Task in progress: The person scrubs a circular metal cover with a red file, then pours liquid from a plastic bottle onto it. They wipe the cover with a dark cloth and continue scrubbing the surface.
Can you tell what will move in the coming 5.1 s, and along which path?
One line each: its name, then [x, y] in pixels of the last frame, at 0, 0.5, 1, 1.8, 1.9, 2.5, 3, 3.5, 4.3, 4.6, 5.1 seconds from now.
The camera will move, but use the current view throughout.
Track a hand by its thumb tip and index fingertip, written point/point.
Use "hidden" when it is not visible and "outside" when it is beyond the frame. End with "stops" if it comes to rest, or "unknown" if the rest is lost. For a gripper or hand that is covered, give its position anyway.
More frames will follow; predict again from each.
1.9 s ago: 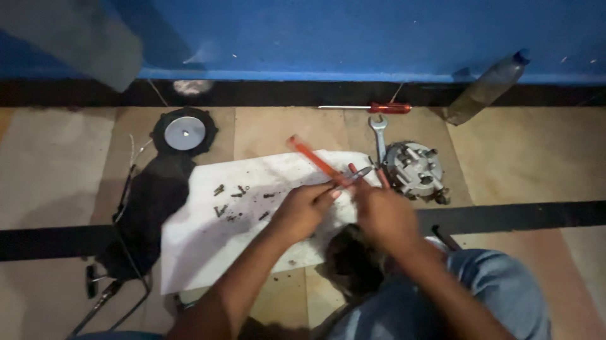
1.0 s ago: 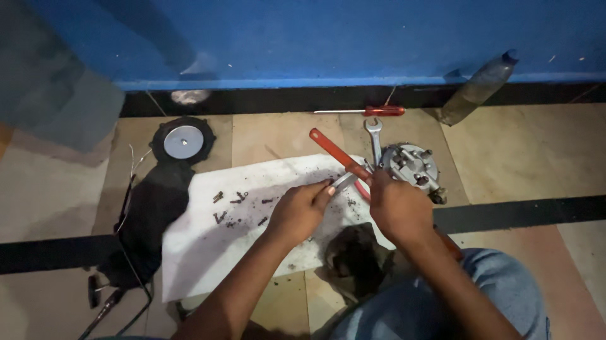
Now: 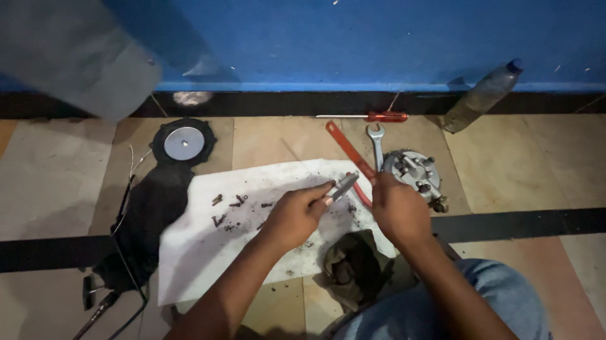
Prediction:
round silver metal cover: [339, 191] [334, 193] [332, 199] [342, 192] [339, 194] [333, 194] [335, 193] [322, 202] [329, 198] [332, 204] [344, 200]
red flat file (saw blade): [381, 186] [365, 190] [364, 195] [371, 186] [373, 186] [360, 192] [366, 189] [363, 193] [364, 177] [374, 172] [381, 208]
left hand: [329, 202]/[330, 184] [332, 206]/[333, 190] [340, 209]/[343, 191] [333, 209]/[334, 194] [333, 207]/[335, 191] [332, 206]/[331, 194] [332, 203]/[324, 199] [304, 213]/[318, 181] [331, 210]/[329, 193] [325, 200]/[323, 204] [343, 213]/[332, 205]
right hand: [375, 186]/[380, 186] [359, 188]/[368, 195] [367, 187]/[373, 189] [361, 183]/[360, 201] [363, 187]/[367, 205] [359, 192]/[361, 200] [362, 184]/[365, 187] [362, 180]/[353, 182] [366, 171]/[352, 179] [374, 165]/[363, 175] [369, 200]/[378, 202]

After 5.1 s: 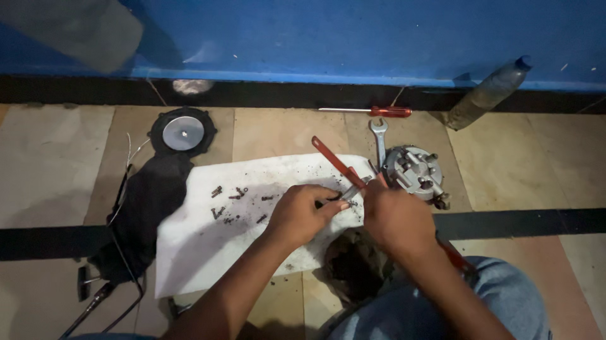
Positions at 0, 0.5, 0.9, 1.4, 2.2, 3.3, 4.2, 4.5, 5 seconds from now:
red flat file (saw blade): [383, 203] [390, 189] [377, 192] [395, 185] [373, 194] [377, 164] [364, 199] [361, 203] [378, 195]
left hand: [346, 208]/[334, 199] [348, 206]/[338, 202] [351, 212]/[341, 203] [341, 206]/[335, 202] [345, 211]/[334, 207] [346, 234]/[347, 199] [343, 212]/[338, 203] stops
right hand: [372, 194]/[380, 197] [361, 190]/[375, 187] [366, 191]/[372, 186] [381, 180]/[388, 207] [367, 194]/[373, 212] [377, 158]/[364, 174] [347, 186]/[357, 190] [350, 188]/[361, 190] [357, 183]/[368, 192]

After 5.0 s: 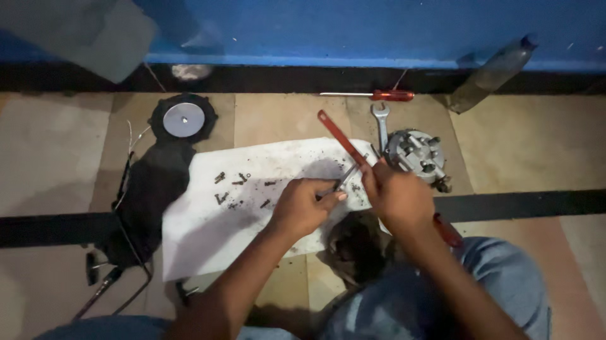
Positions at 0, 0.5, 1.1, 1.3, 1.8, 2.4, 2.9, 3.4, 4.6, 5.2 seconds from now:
round silver metal cover: [346, 178] [338, 183] [316, 180] [311, 172] [308, 164] [314, 180] [296, 190] [289, 190] stops
red flat file (saw blade): [383, 182] [369, 184] [386, 155] [362, 178] [359, 174] [358, 170] [359, 180] [364, 190] [338, 114] [374, 153]
left hand: [343, 197]/[337, 190] [338, 191]/[332, 191] [296, 177]/[294, 179] [298, 173]/[295, 172] [298, 162]/[290, 163] [288, 147]/[296, 169] [296, 170]/[276, 193] [295, 208]/[260, 156] [300, 225]/[271, 159] [299, 225]/[269, 159]
right hand: [362, 170]/[372, 179] [355, 180]/[364, 186] [382, 150]/[387, 159] [370, 175]/[367, 161] [363, 176]/[374, 169] [360, 186]/[358, 162] [360, 182]/[366, 176] [365, 199]/[349, 167] [332, 103]/[318, 114] [339, 166]/[333, 164]

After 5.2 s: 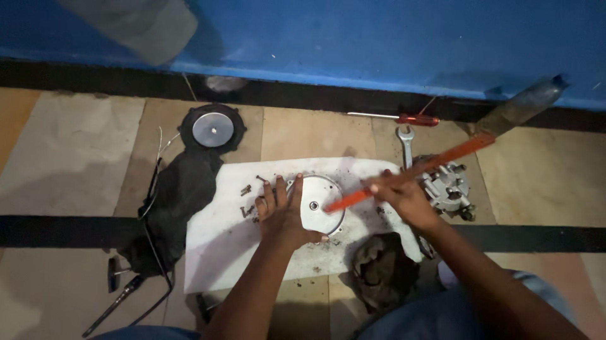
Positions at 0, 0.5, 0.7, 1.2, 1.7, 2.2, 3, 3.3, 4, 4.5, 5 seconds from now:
red flat file (saw blade): [405, 177] [380, 206] [412, 195] [413, 211] [396, 215] [392, 228] [397, 214] [381, 222] [398, 250] [425, 242] [402, 252]
plastic bottle with blue cap: [521, 107] [521, 107] [521, 107] [521, 107] [521, 107] [521, 107] [521, 107] [521, 107] [520, 117] [534, 114] [435, 127]
left hand: [323, 244]/[297, 175] [323, 245]/[299, 175] [324, 246]/[299, 176] [331, 242]/[307, 174] [334, 232]/[303, 168] [334, 233]/[305, 166] [337, 230]/[300, 170] [334, 229]/[308, 169] [353, 239]/[348, 213] [392, 252]/[376, 251] [390, 199]/[368, 163]
right hand: [369, 187]/[361, 185] [399, 222]/[368, 202] [404, 194]/[395, 188] [380, 210]/[386, 208] [363, 218]/[370, 215] [361, 214]/[369, 218] [380, 203]/[387, 215] [366, 222]/[365, 195] [488, 126]/[548, 120] [509, 114]/[548, 114] [442, 152]/[437, 122]

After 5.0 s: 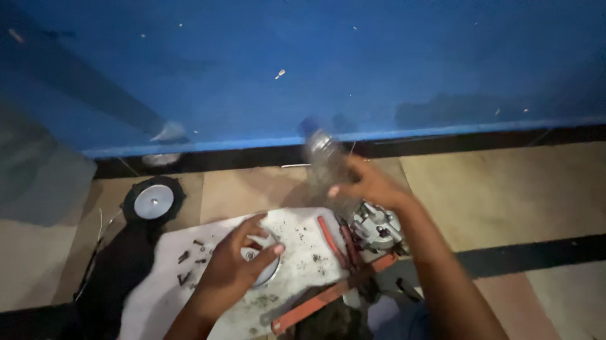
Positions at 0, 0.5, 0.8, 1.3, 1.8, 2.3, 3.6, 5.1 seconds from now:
round silver metal cover: [252, 258] [252, 258] [252, 258] [252, 258] [261, 252] [269, 267] [274, 262] [243, 277]
plastic bottle with blue cap: [329, 172] [252, 311] [283, 315] [342, 236] [318, 221] [306, 219] [325, 216] [312, 208]
left hand: [280, 251]/[265, 218] [288, 297]/[256, 264] [315, 315]/[272, 283] [226, 266]/[206, 254] [233, 237]/[230, 238] [241, 241]/[244, 245] [246, 263]/[252, 252] [230, 250]/[226, 247]
right hand: [333, 194]/[334, 166] [312, 290]/[322, 263] [335, 288]/[297, 288] [370, 223]/[347, 225] [346, 204]/[324, 209] [326, 205]/[322, 204] [349, 200]/[337, 201] [331, 188]/[311, 199]

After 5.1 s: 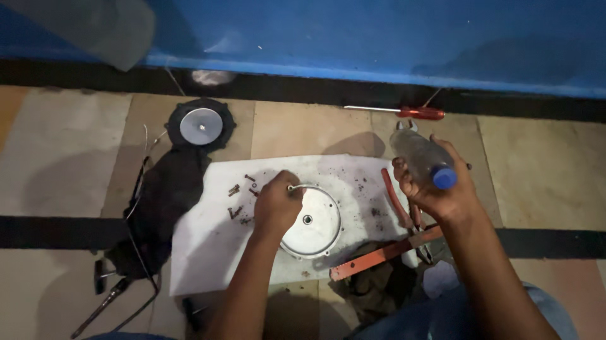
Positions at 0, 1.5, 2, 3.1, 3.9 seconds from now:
round silver metal cover: [308, 219] [305, 207] [311, 214] stops
plastic bottle with blue cap: [420, 157] [421, 149] [422, 158] [374, 160] [375, 164]
left hand: [302, 189]/[296, 186] [347, 246]/[334, 201] [314, 280]/[302, 235] [315, 233]/[300, 193] [315, 274]/[298, 227]
right hand: [435, 138]/[401, 149] [439, 130]/[407, 134] [438, 141]/[413, 144] [363, 158]/[411, 134] [383, 147]/[373, 149]

